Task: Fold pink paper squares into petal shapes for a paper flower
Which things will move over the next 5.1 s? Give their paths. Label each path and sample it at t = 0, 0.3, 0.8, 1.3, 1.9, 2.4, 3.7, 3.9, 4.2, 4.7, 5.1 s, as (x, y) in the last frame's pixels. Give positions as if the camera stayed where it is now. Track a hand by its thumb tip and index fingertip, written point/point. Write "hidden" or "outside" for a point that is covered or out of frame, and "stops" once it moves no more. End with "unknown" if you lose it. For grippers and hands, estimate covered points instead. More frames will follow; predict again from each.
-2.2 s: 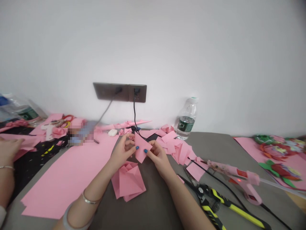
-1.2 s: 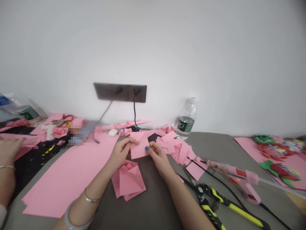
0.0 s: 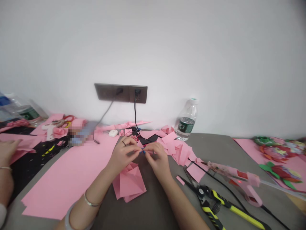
creased pink paper square: (141, 146) (143, 145) (142, 141) (142, 143) (140, 144) (148, 139) (141, 151) (142, 151) (143, 155) (143, 151) (147, 152)
left hand: (139, 148)/(141, 151) (139, 149)/(143, 151) (133, 145)/(138, 146) (137, 147)/(141, 148) (135, 148)/(136, 150) (120, 136)/(121, 138) (135, 142)/(136, 143) (139, 147)/(138, 143) (139, 148)/(140, 144) (137, 145)/(135, 150) (141, 151)/(140, 156)
right hand: (145, 150)/(143, 152) (147, 151)/(144, 152) (154, 148)/(152, 149) (151, 148)/(148, 149) (147, 148)/(144, 151) (157, 145)/(154, 147) (148, 148)/(148, 138) (149, 148)/(149, 138) (149, 148)/(148, 145) (147, 147)/(148, 152) (152, 144)/(152, 151)

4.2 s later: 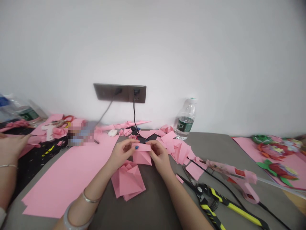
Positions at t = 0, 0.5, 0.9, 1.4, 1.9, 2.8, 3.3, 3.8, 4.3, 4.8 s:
creased pink paper square: (142, 154) (142, 151) (146, 151) (142, 155) (143, 145) (146, 151) (142, 150) (142, 150) (140, 143) (142, 147)
left hand: (138, 147)/(140, 143) (136, 145)/(135, 150) (141, 151)/(140, 155) (140, 150)/(137, 156) (139, 150)/(139, 146) (137, 147)/(140, 147) (139, 150)/(140, 152) (133, 144)/(135, 147) (137, 149)/(138, 149) (133, 141)/(133, 146)
right hand: (148, 148)/(147, 144) (146, 147)/(147, 151) (151, 144)/(151, 150) (148, 147)/(148, 153) (152, 143)/(154, 147) (154, 146)/(150, 144) (145, 151)/(143, 152) (152, 149)/(152, 151) (145, 151)/(144, 152) (149, 147)/(148, 152)

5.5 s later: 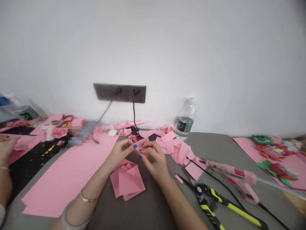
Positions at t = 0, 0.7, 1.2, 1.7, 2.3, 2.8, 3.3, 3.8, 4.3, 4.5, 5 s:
creased pink paper square: (141, 144) (144, 157) (148, 152) (141, 152) (140, 156) (138, 152) (146, 153) (144, 164) (149, 177) (150, 181) (149, 175)
left hand: (136, 144)/(132, 150) (140, 149)/(140, 151) (137, 146)/(136, 149) (136, 147)/(138, 147) (137, 149)/(143, 149) (133, 144)/(138, 143) (139, 149)/(146, 147) (142, 154)/(141, 152) (143, 162)/(137, 168) (144, 165)/(137, 171) (143, 163)/(138, 166)
right hand: (143, 153)/(141, 155) (147, 148)/(143, 144) (150, 143)/(154, 146) (145, 147)/(149, 148) (146, 150)/(144, 152) (157, 146)/(155, 147) (149, 146)/(149, 149) (143, 152)/(144, 156) (144, 162)/(145, 168) (145, 165)/(148, 172) (146, 156)/(147, 164)

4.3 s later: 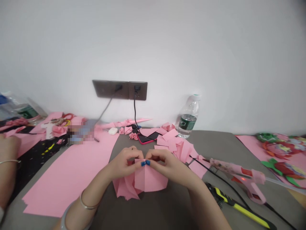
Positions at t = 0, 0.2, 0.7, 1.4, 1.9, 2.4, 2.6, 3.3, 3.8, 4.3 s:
creased pink paper square: (151, 176) (152, 181) (151, 174) (150, 150) (145, 151) (145, 150) (155, 144) outside (133, 182) (136, 171)
stack of pink paper squares: (127, 186) (127, 186) (127, 186) (127, 186) (127, 186) (127, 186) (127, 186) (127, 186) (127, 186) (127, 175)
narrow pink paper strip: hidden hidden hidden hidden hidden hidden (126, 141) (126, 137) (133, 148) (133, 148)
left hand: (145, 161)/(139, 167) (146, 164)/(138, 171) (145, 162)/(140, 165) (137, 147)/(137, 149) (137, 143)/(138, 147) (137, 143)/(130, 151) (127, 136)/(126, 140) (126, 138)/(121, 142) (128, 139)/(130, 133) (129, 137)/(130, 137)
right hand: (146, 161)/(147, 167) (147, 164)/(150, 172) (148, 155)/(150, 164) (155, 142)/(150, 142) (146, 144)/(144, 145) (147, 143)/(146, 147) (157, 139)/(156, 142) (118, 229)/(123, 228) (140, 178)/(140, 171) (143, 170)/(144, 168)

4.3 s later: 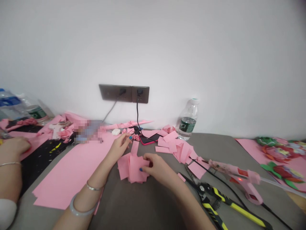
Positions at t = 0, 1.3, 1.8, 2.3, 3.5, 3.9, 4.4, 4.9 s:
stack of pink paper squares: (131, 168) (141, 147) (145, 145) (146, 144) (148, 141) (146, 144) (144, 146) (123, 134)
left hand: (131, 138)/(132, 138) (133, 143)/(135, 140) (136, 141)/(134, 149) (134, 142)/(135, 133) (135, 142)/(138, 135) (137, 143)/(143, 137) (144, 148)/(143, 138) (122, 131)/(122, 128)
right hand: (144, 169)/(145, 167) (148, 149)/(148, 148) (151, 145)/(150, 145) (150, 147)/(149, 147) (152, 143)/(150, 138) (147, 146)/(142, 146) (144, 149)/(140, 148) (139, 156)/(139, 158)

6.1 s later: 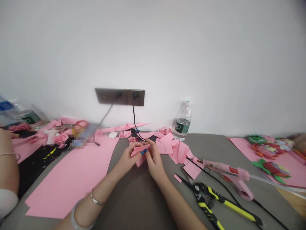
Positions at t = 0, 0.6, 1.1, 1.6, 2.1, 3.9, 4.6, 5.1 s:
stack of pink paper squares: (141, 152) (116, 136) (115, 136) (125, 142) (135, 154) stops
narrow pink paper strip: (132, 150) (132, 150) (138, 143) (158, 135) hidden hidden hidden hidden
pile of pink paper scraps: (173, 148) (173, 148) (173, 148) (173, 148) (173, 148) (173, 148) (164, 145) (162, 144)
left hand: (142, 151)/(145, 147) (118, 134)/(119, 136) (118, 133)/(118, 131) (128, 139)/(128, 135) (143, 159)/(147, 154) (137, 149)/(137, 147) stops
right hand: (147, 150)/(146, 139) (141, 159)/(132, 148) (146, 152)/(139, 142) (153, 149)/(151, 136) (143, 156)/(135, 148) unknown

